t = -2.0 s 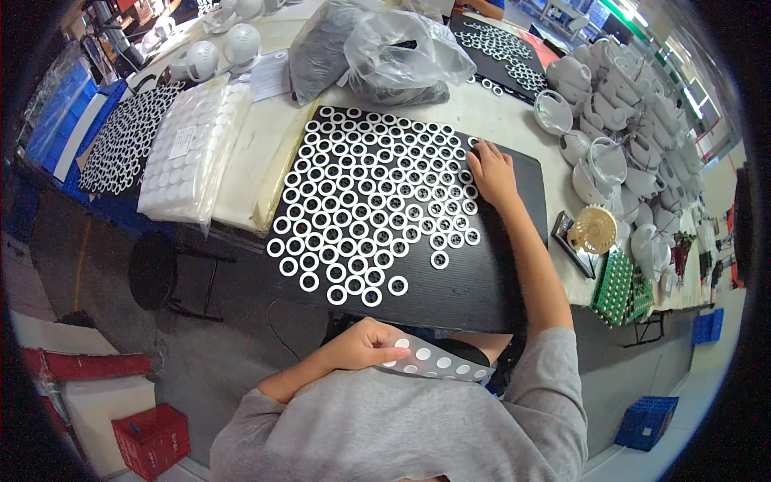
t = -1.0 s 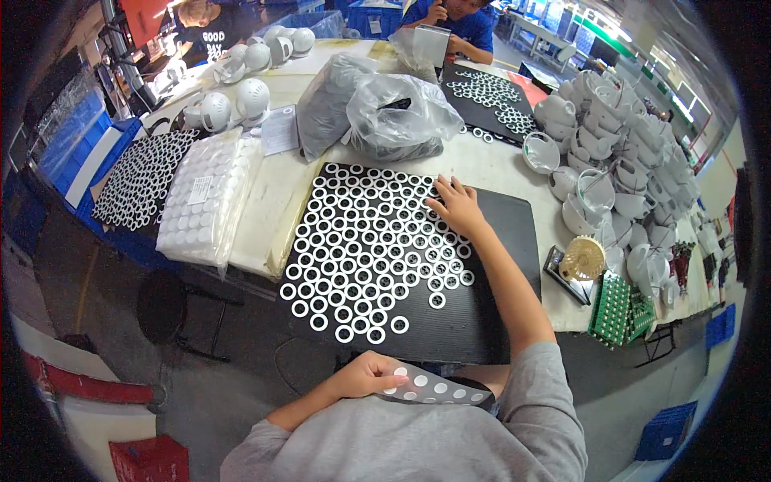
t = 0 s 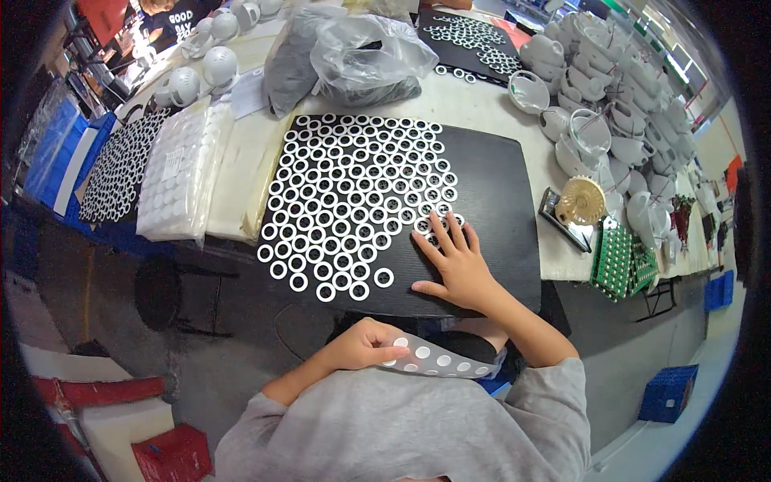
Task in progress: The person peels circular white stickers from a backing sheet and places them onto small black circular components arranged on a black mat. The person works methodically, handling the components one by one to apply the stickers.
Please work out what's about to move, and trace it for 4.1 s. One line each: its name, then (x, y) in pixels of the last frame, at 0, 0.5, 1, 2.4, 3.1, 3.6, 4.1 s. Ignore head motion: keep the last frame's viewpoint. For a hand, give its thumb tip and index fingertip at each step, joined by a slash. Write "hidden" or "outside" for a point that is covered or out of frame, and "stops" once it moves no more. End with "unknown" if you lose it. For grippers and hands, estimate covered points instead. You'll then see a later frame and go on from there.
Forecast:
black disc with white ring: hidden hidden hidden hidden (467, 153) (461, 152) (456, 129)
left hand: (404, 352)/(404, 353) (404, 352)/(403, 354) (403, 351)/(400, 354) (401, 345)/(390, 351) stops
right hand: (414, 287)/(418, 235) (418, 280)/(422, 227) (420, 286)/(429, 230) (454, 167)/(464, 137) (454, 171)/(467, 141) (451, 181)/(463, 152) (449, 147)/(460, 126)

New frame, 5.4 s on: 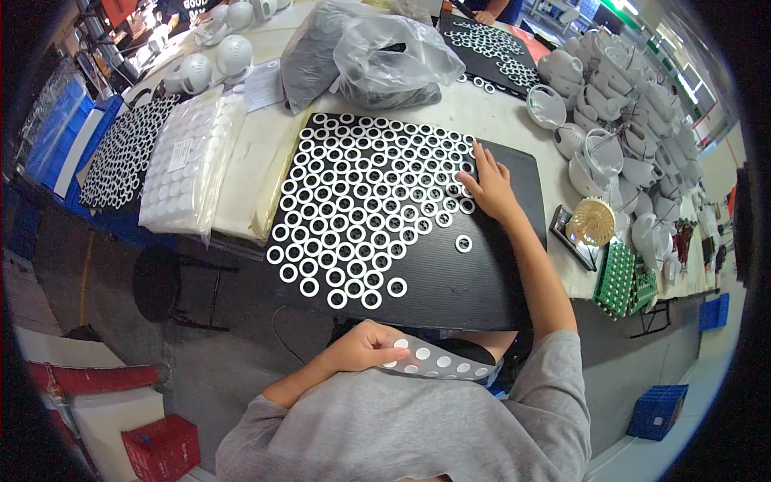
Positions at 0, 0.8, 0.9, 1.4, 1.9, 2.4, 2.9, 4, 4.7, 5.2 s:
backing sheet of white round stickers: (435, 360) (443, 368) (443, 369) (439, 366) (439, 365) (438, 364) (438, 361) (456, 358) hidden hidden
black disc with white ring: (464, 242) (462, 238) (475, 225) (480, 160) hidden hidden hidden hidden hidden hidden
left hand: (402, 354)/(405, 353) (410, 362)/(410, 360) (412, 362)/(411, 361) (408, 361)/(408, 361) (408, 359)/(404, 362) (407, 359)/(407, 359) (404, 356)/(405, 355) (446, 359)/(449, 359) (397, 326)/(401, 335) (372, 316)/(380, 324)
right hand: (458, 176)/(477, 144) (460, 270)/(467, 243) (465, 256)/(478, 228) (465, 182)/(478, 163) (464, 178)/(474, 157) (467, 172)/(472, 153) (467, 161)/(470, 144) (442, 95)/(432, 86) (391, 78)/(395, 52) (383, 71)/(391, 67)

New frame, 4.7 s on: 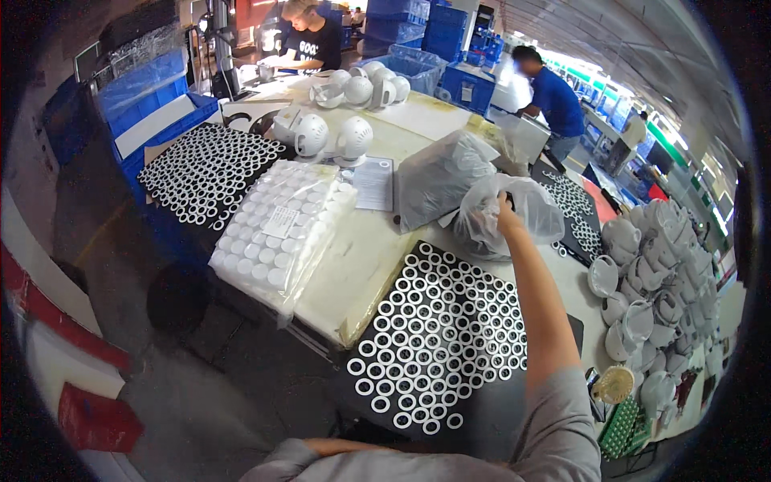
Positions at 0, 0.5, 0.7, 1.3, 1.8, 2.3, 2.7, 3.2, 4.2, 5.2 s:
backing sheet of white round stickers: hidden hidden hidden hidden (475, 464) (467, 480) stops
left hand: (425, 442)/(423, 449) (406, 429)/(407, 436) (407, 431)/(410, 437) (424, 439)/(428, 443) (466, 464)/(472, 465) (466, 473)/(463, 479) (461, 474)/(458, 478) (455, 470)/(454, 473) (456, 469)/(453, 473) (468, 472)/(464, 477)
right hand: (475, 217)/(484, 192) (469, 207)/(476, 204) (469, 205)/(473, 202) (494, 189)/(496, 190) (544, 322)/(546, 324) (509, 394)/(523, 378) (527, 390)/(535, 374) (544, 366)/(544, 361) (531, 386)/(538, 374) (526, 409)/(527, 397)

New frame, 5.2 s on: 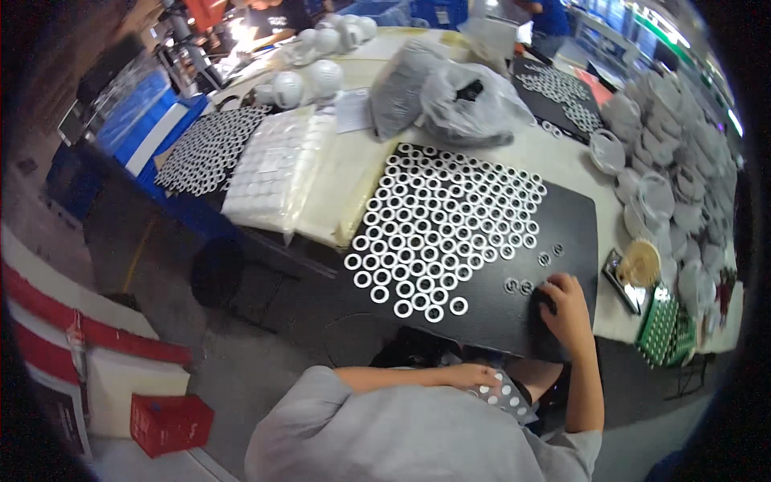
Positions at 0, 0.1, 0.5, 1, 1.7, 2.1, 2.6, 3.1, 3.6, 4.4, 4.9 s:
backing sheet of white round stickers: (499, 393) (501, 393) (502, 391) (503, 389) (496, 396) (494, 396) (502, 392) (505, 387) (506, 389) (509, 385) (527, 370)
left hand: (500, 385)/(498, 392) (502, 384)/(501, 390) (502, 382)/(504, 389) (500, 380)/(500, 385) (494, 383)/(491, 391) (491, 385)/(491, 389) (494, 387)/(498, 393) (504, 377)/(504, 387) (501, 381)/(502, 388) (504, 373)/(502, 382) (504, 354)/(504, 360)
right hand: (548, 303)/(546, 287) (547, 304)/(544, 289) (553, 304)/(548, 290) (548, 296)/(550, 283) (554, 303)/(556, 290) (568, 305)/(575, 293) (568, 286)/(571, 277) (563, 311)/(564, 300) (568, 306)/(568, 297) (551, 377)/(555, 365) (565, 381)/(573, 366)

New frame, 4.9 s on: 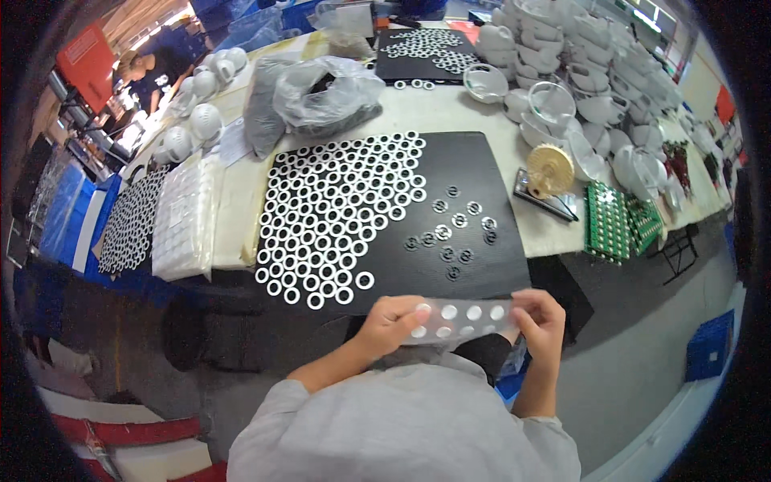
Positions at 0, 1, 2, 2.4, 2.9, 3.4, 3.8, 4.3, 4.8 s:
backing sheet of white round stickers: (460, 319) (470, 280) (447, 334) (438, 334) (440, 332) (430, 332) (423, 334) (423, 338) (416, 329)
white ring sticker: hidden hidden (501, 326) (493, 329) (495, 335) (479, 330) (473, 327) (471, 329) (464, 314)
white ring sticker: hidden hidden (478, 327) (472, 326) (471, 332) (458, 327) (454, 326) (450, 328) (446, 316)
left hand: (424, 311)/(432, 317) (439, 312)/(445, 266) (425, 326)/(413, 322) (420, 326)/(406, 326) (421, 322)/(406, 324) (407, 320)/(393, 325) stops
right hand: (511, 315)/(513, 298) (520, 278)/(517, 264) (488, 335)/(495, 313) (479, 335)/(485, 318) (481, 337)/(486, 325) (482, 330)/(482, 321) (475, 324)/(476, 316) (468, 332)/(469, 324) (473, 314)/(473, 308)

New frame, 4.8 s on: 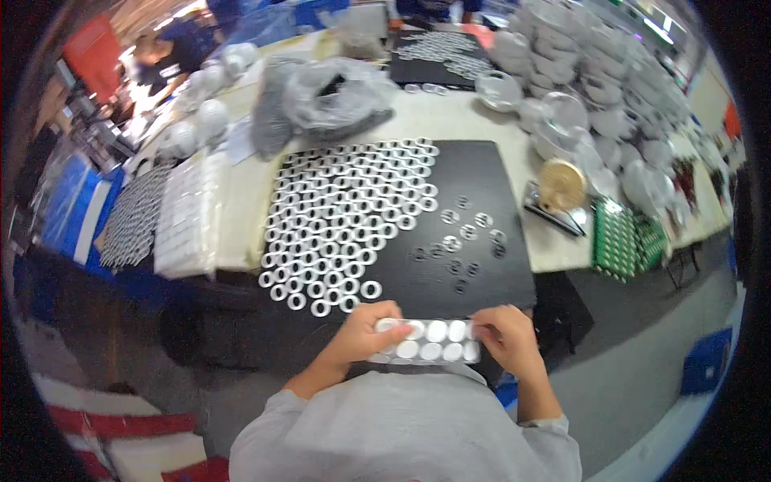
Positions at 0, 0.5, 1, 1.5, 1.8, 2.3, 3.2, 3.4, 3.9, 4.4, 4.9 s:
white ring sticker: (475, 330) (490, 339) (492, 328) (514, 257) (505, 252) (511, 253) (508, 261) stops
white ring sticker: (457, 330) (470, 337) (457, 330) (450, 317) (454, 327) (456, 328) (464, 329) (462, 331) (460, 326) (508, 246) (506, 238)
left hand: (415, 331)/(402, 334) (426, 330)/(410, 334) (400, 324)/(387, 329) (399, 326)/(385, 331) (402, 333)/(388, 337) (406, 336)/(393, 338) (413, 335)/(402, 337) (412, 334)/(401, 337) (412, 326)/(404, 331) (400, 325)/(389, 332) (408, 331)/(396, 336)
right hand: (483, 330)/(483, 323) (494, 330)/(499, 327) (505, 328)/(507, 325) (522, 254)/(522, 256) (513, 247)/(516, 247) (518, 245)/(521, 247) (462, 327)/(462, 314) (462, 328)/(461, 319) (466, 324)/(469, 316) (516, 245)/(519, 245) (515, 232)/(517, 235)

